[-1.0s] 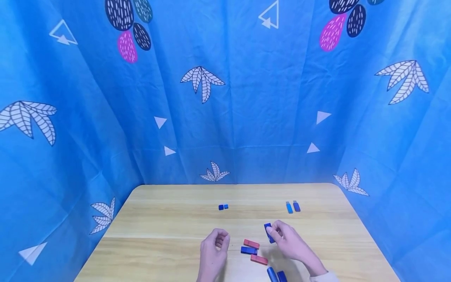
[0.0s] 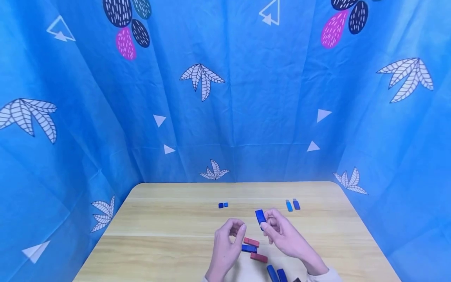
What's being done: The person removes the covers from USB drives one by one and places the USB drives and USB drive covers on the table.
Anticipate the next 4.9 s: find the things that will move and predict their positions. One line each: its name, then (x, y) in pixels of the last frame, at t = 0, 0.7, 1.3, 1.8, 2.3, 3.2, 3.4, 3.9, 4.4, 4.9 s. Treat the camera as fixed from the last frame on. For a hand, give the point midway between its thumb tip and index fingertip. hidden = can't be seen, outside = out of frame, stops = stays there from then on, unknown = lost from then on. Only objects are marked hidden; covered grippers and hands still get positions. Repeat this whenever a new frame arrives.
dark blue USB drive: (262, 221) (255, 232) (252, 234) (267, 227) (281, 209) (281, 214) (281, 216) (283, 220) (283, 221) (283, 216)
dark blue USB cover: (259, 212) hidden hidden hidden hidden (220, 226) (220, 226) (221, 229) (223, 228) (225, 232)
left hand: (242, 226) (250, 225) (246, 229) (205, 214) (219, 220) (218, 224) (219, 225) (220, 227) (222, 227) (224, 230)
right hand: (259, 224) (250, 236) (248, 242) (265, 235) (279, 214) (279, 222) (280, 224) (283, 229) (280, 229) (280, 225)

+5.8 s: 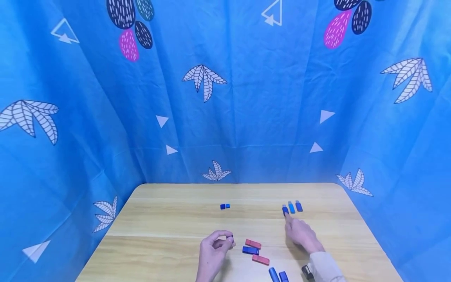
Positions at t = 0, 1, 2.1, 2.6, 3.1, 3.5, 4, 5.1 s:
dark blue USB cover: (230, 238) (228, 238) (235, 206) (237, 205) (235, 203) stops
left hand: (230, 238) (229, 238) (235, 209) (236, 207) (234, 206) (233, 206) (233, 207) (226, 196)
right hand: (284, 218) (285, 214) (279, 225) (268, 244) (265, 250) (265, 250) (265, 249) (261, 238)

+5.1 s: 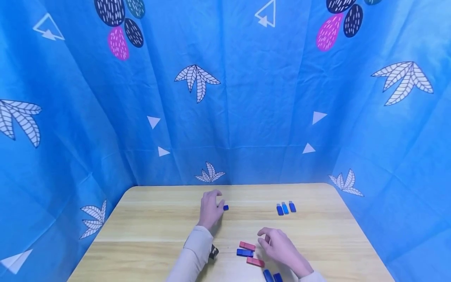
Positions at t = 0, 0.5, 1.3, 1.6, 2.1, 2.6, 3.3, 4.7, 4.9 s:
red USB drive: (249, 246) (249, 246) (246, 245) (245, 245) (245, 246) (248, 237) (252, 216) (243, 232) (242, 233)
red USB cover: (242, 244) (242, 244) (242, 244) (242, 244) (242, 245) (245, 235) (249, 212) hidden hidden
left hand: (220, 199) (210, 215) (206, 238) (207, 241) (209, 241) (211, 237) (217, 233) (236, 227) (237, 229)
right hand: (255, 240) (253, 237) (244, 246) (244, 248) (244, 250) (246, 243) (250, 225) (238, 241) (239, 243)

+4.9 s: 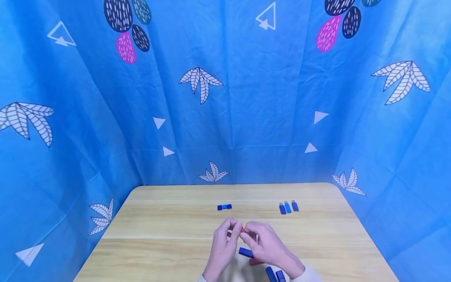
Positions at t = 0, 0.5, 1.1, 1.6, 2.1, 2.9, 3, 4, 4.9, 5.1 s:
red USB drive: (244, 230) (242, 232) (251, 238) (256, 227) (268, 219) (279, 228) (279, 228) (280, 229) (277, 222) (276, 219)
left hand: (239, 226) (238, 228) (193, 214) (211, 222) (212, 224) (214, 228) (215, 227) (215, 227) (218, 231) (218, 231)
right hand: (241, 240) (240, 241) (251, 251) (255, 234) (268, 228) (279, 239) (280, 239) (279, 236) (275, 236) (275, 234)

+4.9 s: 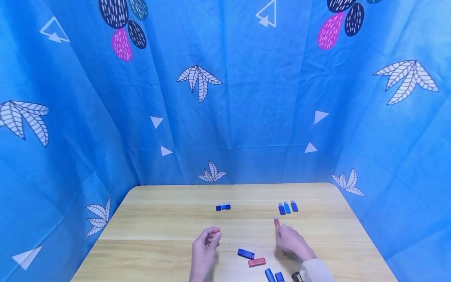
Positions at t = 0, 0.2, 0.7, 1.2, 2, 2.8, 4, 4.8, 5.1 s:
red USB drive: (277, 223) (276, 220) (275, 216) (275, 215) (275, 211) stops
red USB cover: (218, 230) hidden hidden hidden hidden (230, 237) (237, 203) (232, 206) (233, 205)
left hand: (217, 232) (217, 232) (217, 232) (218, 234) (225, 242) (229, 242) (235, 204) (229, 205) (230, 207)
right hand: (275, 237) (274, 235) (274, 231) (274, 232) (273, 229) (274, 223) (264, 234) (263, 243) (264, 245)

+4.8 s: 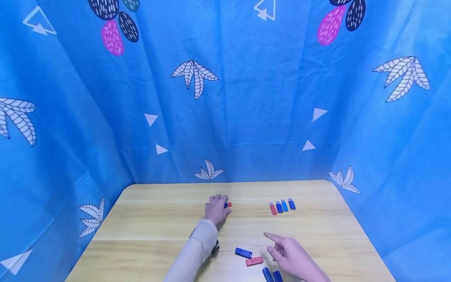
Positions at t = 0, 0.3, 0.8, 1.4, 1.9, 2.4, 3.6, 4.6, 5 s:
red USB drive: (254, 261) (254, 261) (254, 261) (254, 261) (253, 261) (253, 261) (255, 235) (252, 230) (252, 231)
left hand: (226, 204) (227, 205) (227, 207) (225, 204) (213, 213) (218, 238) (228, 239) (246, 229) (247, 232)
right hand: (261, 243) (263, 244) (260, 251) (258, 254) (254, 254) (255, 262) (257, 242) (254, 237) (249, 239)

